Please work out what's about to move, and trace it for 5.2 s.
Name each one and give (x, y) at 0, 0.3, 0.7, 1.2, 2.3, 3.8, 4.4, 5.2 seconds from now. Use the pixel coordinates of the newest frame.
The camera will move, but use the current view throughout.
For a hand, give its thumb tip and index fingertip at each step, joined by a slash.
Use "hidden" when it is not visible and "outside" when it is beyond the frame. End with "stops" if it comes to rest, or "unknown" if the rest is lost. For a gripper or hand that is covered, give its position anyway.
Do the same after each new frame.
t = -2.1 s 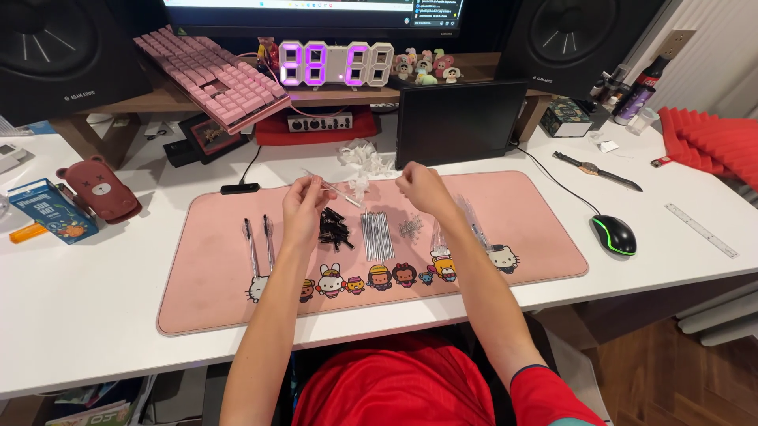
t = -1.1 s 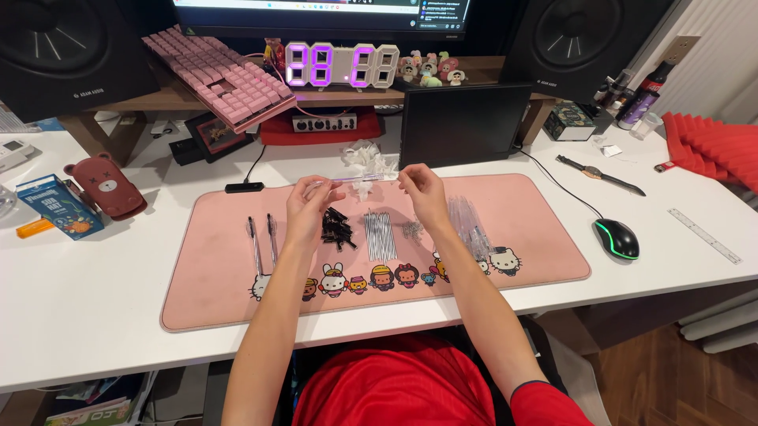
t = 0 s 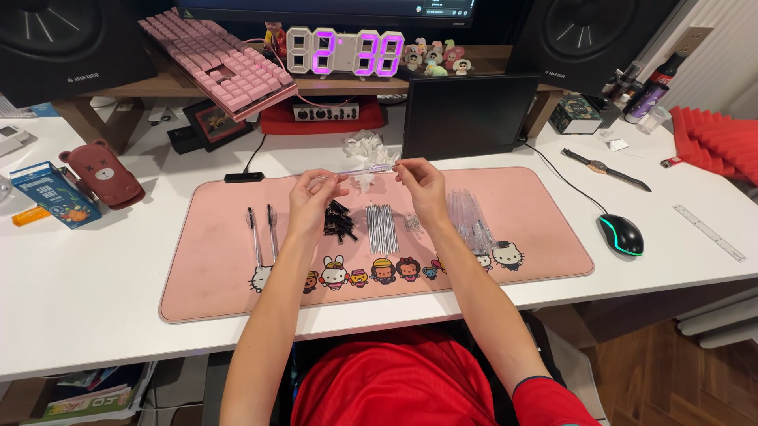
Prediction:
clear plastic pen barrel: (367, 170) (367, 170) (368, 172) (370, 170) (387, 176) (343, 193) (291, 194) hidden
thin white pen refill: (361, 172) (362, 171) (364, 173) (366, 171) (383, 180) hidden hidden hidden
left hand: (336, 176)/(330, 173) (337, 177)/(331, 174) (340, 179)/(333, 176) (343, 179)/(337, 178) (370, 200)/(369, 205) (354, 191)/(352, 183) (291, 204)/(285, 199) (328, 179)/(327, 184)
right hand: (398, 167)/(396, 161) (397, 167)/(393, 161) (398, 167)/(393, 158) (399, 167)/(394, 154) (408, 163)/(403, 148) (393, 207)/(396, 210) (392, 209)/(398, 206) (359, 172)/(368, 175)

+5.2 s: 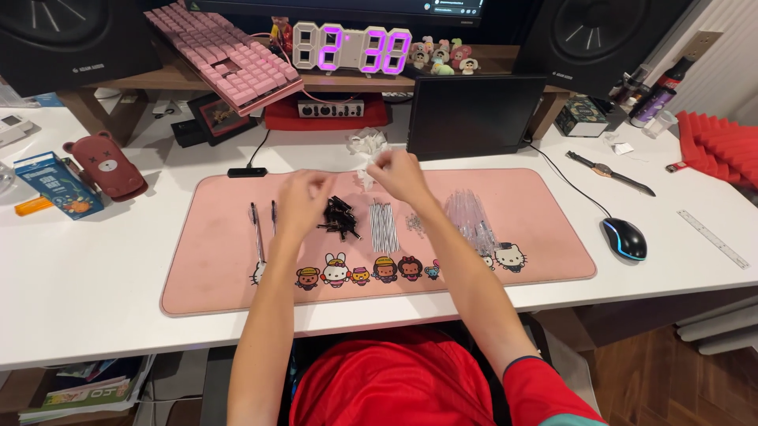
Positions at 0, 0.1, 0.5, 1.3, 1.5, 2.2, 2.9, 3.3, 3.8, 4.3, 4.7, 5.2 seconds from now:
thin white pen refill: hidden hidden (330, 162) (356, 193) (358, 194) (357, 195) (359, 194) (358, 194) (364, 192) (359, 195) (348, 179) (356, 207)
small white tissue piece: (365, 178) (365, 178) (366, 177) (364, 174) (365, 174) (364, 178) (364, 175) (365, 175) (376, 175) (371, 174) (381, 171) (364, 175)
left hand: (333, 176)/(332, 180) (358, 182)/(356, 186) (332, 176)/(341, 180) (365, 187)/(358, 195) (366, 189)/(361, 199) (364, 190)/(360, 198) (362, 188)/(360, 194) (362, 189)/(360, 196) (352, 184)/(366, 177) (368, 189)/(373, 182) (346, 176)/(348, 174) (368, 188)/(366, 198)
right hand: (365, 170)/(373, 173) (362, 159)/(364, 162) (363, 168)/(361, 156) (365, 175)/(362, 171) (364, 177)/(361, 174) (362, 179)/(360, 177) (365, 174)/(362, 176) (364, 177)/(361, 180) (380, 171)/(377, 170) (374, 174)/(371, 173) (384, 169)/(382, 170) (359, 181)/(356, 178)

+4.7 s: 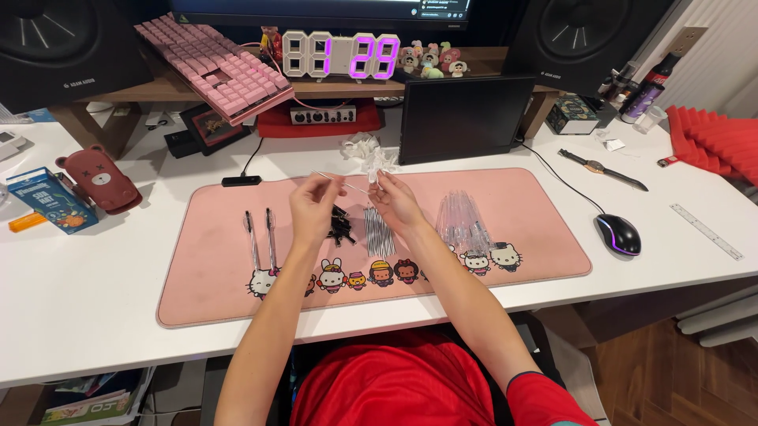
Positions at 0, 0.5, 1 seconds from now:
thin white pen refill: (342, 183) (351, 211) (361, 202)
small white tissue piece: (374, 175) (358, 179) (372, 176)
left hand: (340, 181)/(342, 179) (362, 192)/(360, 202) (362, 200)/(365, 202)
right hand: (378, 173)/(376, 173) (353, 185)/(350, 182) (373, 174)/(369, 172)

